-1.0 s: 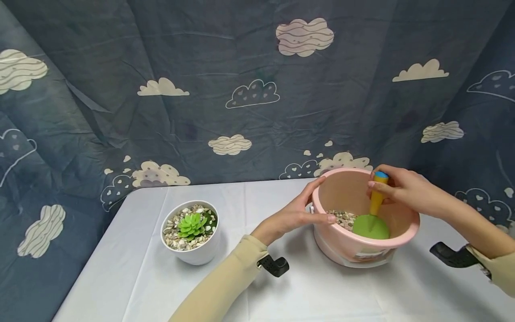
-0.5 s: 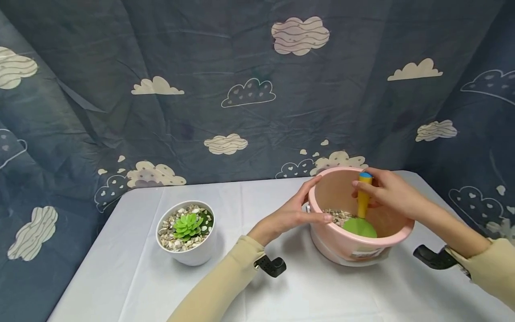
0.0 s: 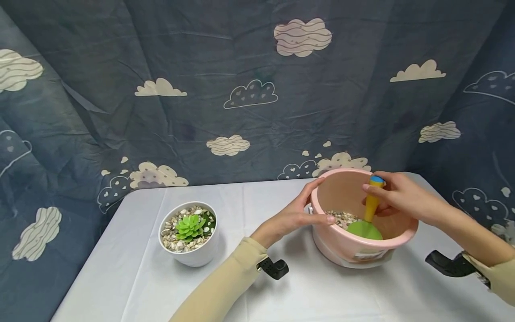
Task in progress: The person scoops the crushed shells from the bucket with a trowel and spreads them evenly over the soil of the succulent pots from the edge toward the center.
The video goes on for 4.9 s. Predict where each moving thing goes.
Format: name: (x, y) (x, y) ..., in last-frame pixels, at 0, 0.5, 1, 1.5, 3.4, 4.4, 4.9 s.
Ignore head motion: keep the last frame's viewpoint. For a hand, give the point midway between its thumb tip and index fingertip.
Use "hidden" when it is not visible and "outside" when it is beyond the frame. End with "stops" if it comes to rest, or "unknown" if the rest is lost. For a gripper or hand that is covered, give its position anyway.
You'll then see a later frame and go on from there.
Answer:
green trowel with yellow handle: (368, 220) (354, 216) (349, 206) (372, 204) (376, 195) (342, 192) (322, 189)
left hand: (334, 196) (335, 196) (334, 196) (333, 196) (321, 198) (280, 202) (258, 206)
right hand: (368, 190) (355, 181) (363, 172) (397, 176) (422, 173) (384, 168) (364, 164)

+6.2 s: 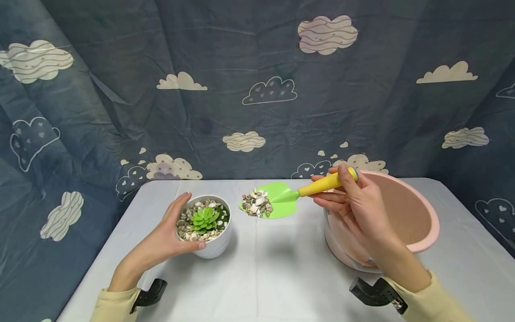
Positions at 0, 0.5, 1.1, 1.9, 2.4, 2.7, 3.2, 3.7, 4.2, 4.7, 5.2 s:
green trowel with yellow handle: (298, 193) (276, 198) (266, 194) (253, 191) stops
right hand: (340, 170) (315, 173) (303, 174) (284, 174) (281, 176) (279, 178) stops

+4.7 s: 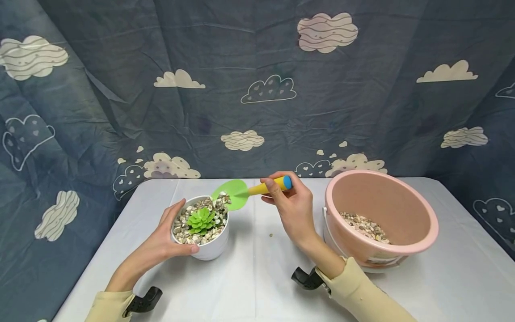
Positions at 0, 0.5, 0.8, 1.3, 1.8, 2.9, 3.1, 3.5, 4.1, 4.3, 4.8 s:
green trowel with yellow handle: (249, 192) (252, 192) (251, 193) (248, 194) (247, 197) (259, 196) (265, 197) (288, 195) (369, 168) (388, 167) (407, 171)
right hand: (274, 181) (277, 181) (274, 181) (271, 187) (268, 195) (298, 182) (306, 182) (336, 178) (427, 161) (449, 157) (462, 152)

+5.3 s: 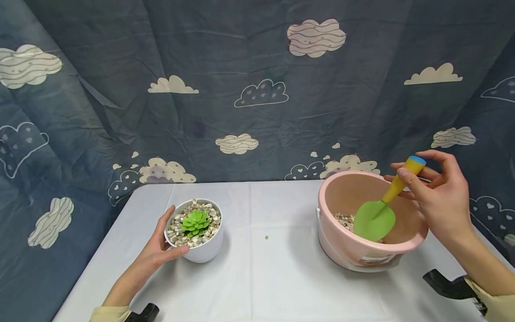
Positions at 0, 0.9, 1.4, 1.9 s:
green trowel with yellow handle: (384, 202) (365, 221) (361, 219) hidden
right hand: (412, 164) (374, 181) (371, 182) unknown

